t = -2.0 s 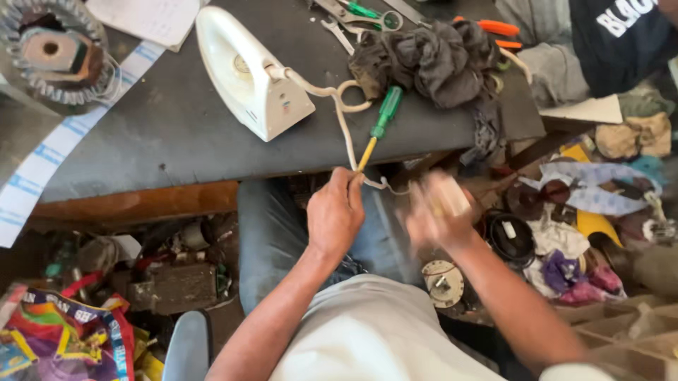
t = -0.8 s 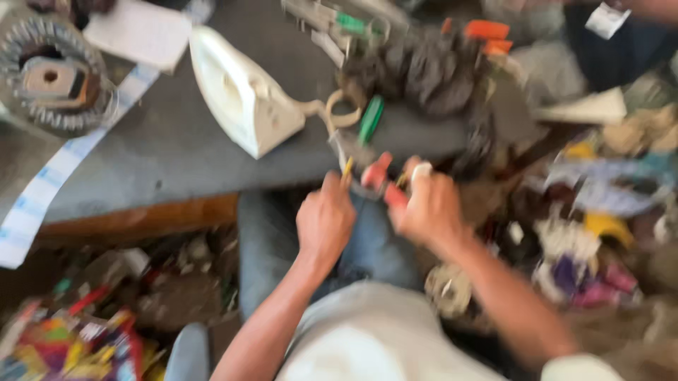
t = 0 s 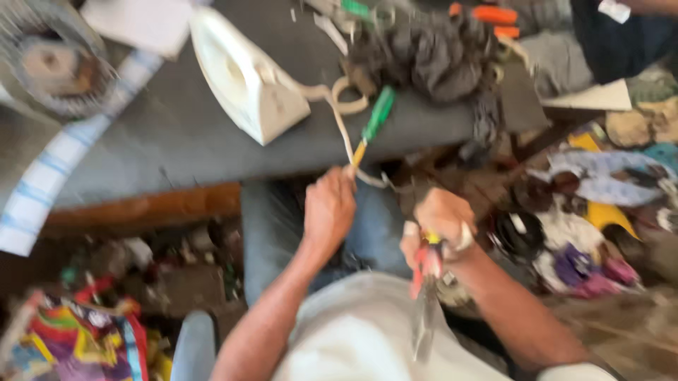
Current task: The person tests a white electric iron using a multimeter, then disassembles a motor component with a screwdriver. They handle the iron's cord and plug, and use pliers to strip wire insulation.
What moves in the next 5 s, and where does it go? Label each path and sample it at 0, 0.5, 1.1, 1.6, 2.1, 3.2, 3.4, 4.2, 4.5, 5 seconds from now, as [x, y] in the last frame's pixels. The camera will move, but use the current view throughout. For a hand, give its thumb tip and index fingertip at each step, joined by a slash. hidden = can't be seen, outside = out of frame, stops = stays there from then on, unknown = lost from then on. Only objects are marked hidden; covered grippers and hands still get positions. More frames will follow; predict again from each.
red-handled pliers: [427, 277] [399, 141] [427, 88] stops
green screwdriver handle: [379, 112] [385, 99] [390, 160] [545, 89] [390, 207] [370, 234] [364, 236] [375, 233] [373, 233] [385, 224]
screwdriver shaft with yellow sleeve: [357, 157] [359, 153] [365, 182] [221, 204] [292, 184] [327, 220] [296, 202] [290, 196] [285, 192] [314, 192]
left hand: [350, 181]/[348, 185] [349, 173]/[353, 191] [358, 187]/[355, 186] [252, 204]/[264, 209] [275, 177]/[281, 168] [238, 155]/[279, 202] [249, 148]/[281, 196] [284, 161]/[306, 206] [292, 162]/[308, 205] [332, 193]/[357, 197]
right hand: [401, 201]/[411, 187] [414, 177]/[427, 154] [394, 163]/[383, 151] [438, 187]/[424, 167] [377, 220]/[375, 202] [358, 246]/[349, 234] [362, 241]/[348, 249] [358, 234]/[363, 215] [354, 246]/[353, 230] [387, 243]/[367, 230]

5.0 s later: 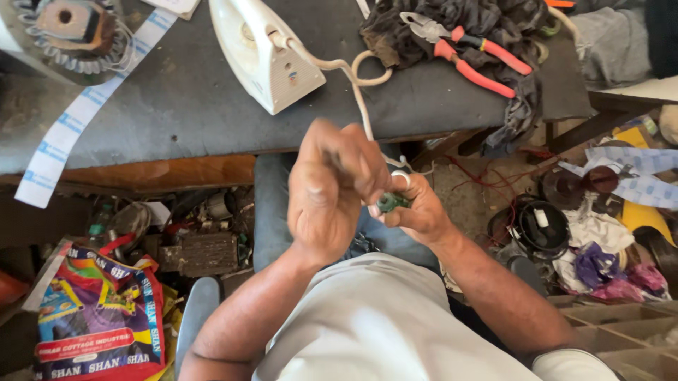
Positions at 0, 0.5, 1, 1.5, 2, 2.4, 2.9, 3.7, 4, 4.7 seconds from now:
white electric iron: [263, 51] [263, 51] [263, 51] [263, 51] [263, 51] [263, 51] [263, 51] [277, 39] [257, 35] [245, 38]
green screwdriver handle: [393, 201] [396, 194] [366, 208] [364, 213] [354, 209] [352, 210] [374, 218] [395, 164] [394, 165] [386, 152]
screwdriver shaft with yellow sleeve: [311, 161] [346, 164] [327, 177] [214, 174] [257, 188] [306, 187] [338, 190] [346, 120] [345, 118] [339, 112]
left hand: [323, 164]/[356, 170] [321, 152]/[352, 141] [247, 108]/[284, 113] [46, 145]/[88, 122] [156, 148]/[197, 132] [216, 143]/[248, 133] [284, 144]/[301, 128] [316, 80]/[271, 17] [317, 80]/[268, 20] [306, 86]/[259, 25]
right hand: [392, 221]/[374, 206] [369, 210]/[374, 185] [359, 221]/[357, 219] [340, 217]/[351, 201] [325, 216]/[339, 197] [324, 210]/[338, 195] [354, 217]/[361, 193] [386, 163]/[383, 139] [385, 162]/[384, 134] [380, 151]/[372, 122]

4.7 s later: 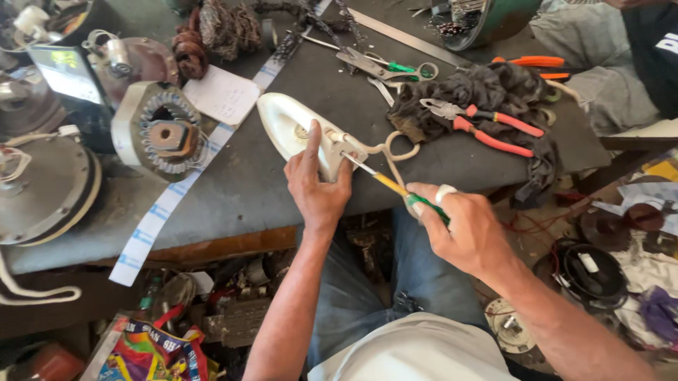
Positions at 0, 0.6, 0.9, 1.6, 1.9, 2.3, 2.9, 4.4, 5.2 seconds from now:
white electric iron: [304, 133] [301, 131] [301, 131] [300, 133] [300, 131] [300, 131] [300, 128] [273, 66] [327, 72]
green screwdriver handle: [427, 208] [429, 203] [426, 202] [425, 207] [431, 205] [424, 200] [415, 205] [446, 193] [456, 116]
screwdriver shaft with yellow sleeve: [383, 180] [380, 175] [380, 174] [379, 178] [383, 178] [382, 178] [380, 180] [407, 174] [430, 96]
left hand: [348, 160]/[314, 123] [348, 160]/[311, 124] [347, 160]/[311, 125] [347, 160]/[310, 124] [346, 160]/[310, 124] [347, 159]/[310, 125] [347, 157]/[311, 123] [311, 128]/[314, 83] [326, 125]/[315, 65]
right hand: [421, 208]/[412, 185] [418, 201]/[419, 176] [414, 204]/[419, 173] [417, 202]/[416, 176] [420, 199]/[419, 173] [424, 195]/[421, 174] [417, 196]/[412, 182] [416, 175]/[415, 164] [436, 122]/[436, 97]

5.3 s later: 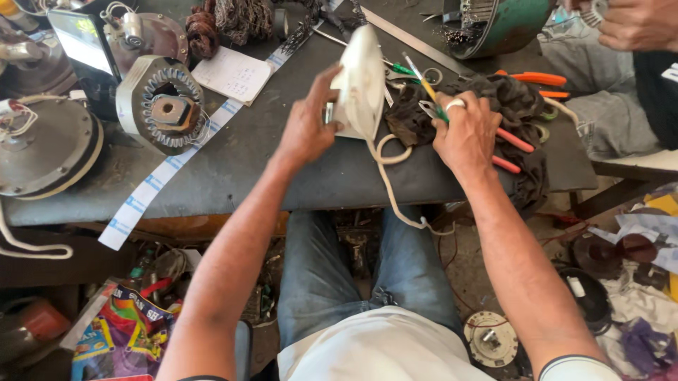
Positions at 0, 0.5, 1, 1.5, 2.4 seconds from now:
white electric iron: [359, 85] [351, 87] [351, 87] [351, 87] [331, 117]
green screwdriver handle: [442, 113] [432, 140] stops
screwdriver shaft with yellow sleeve: [426, 85] [409, 98] stops
white iron power cord: [379, 158] [380, 159] [392, 153] [417, 144] [400, 148]
left hand: [337, 120]/[337, 64] [296, 129]/[297, 125] [291, 136]/[292, 134] [310, 134]/[279, 95] [341, 181]/[323, 116]
right hand: [437, 122]/[437, 98] [380, 170]/[388, 154] [405, 163]/[419, 151] [415, 149]/[428, 147] [390, 172]/[393, 151]

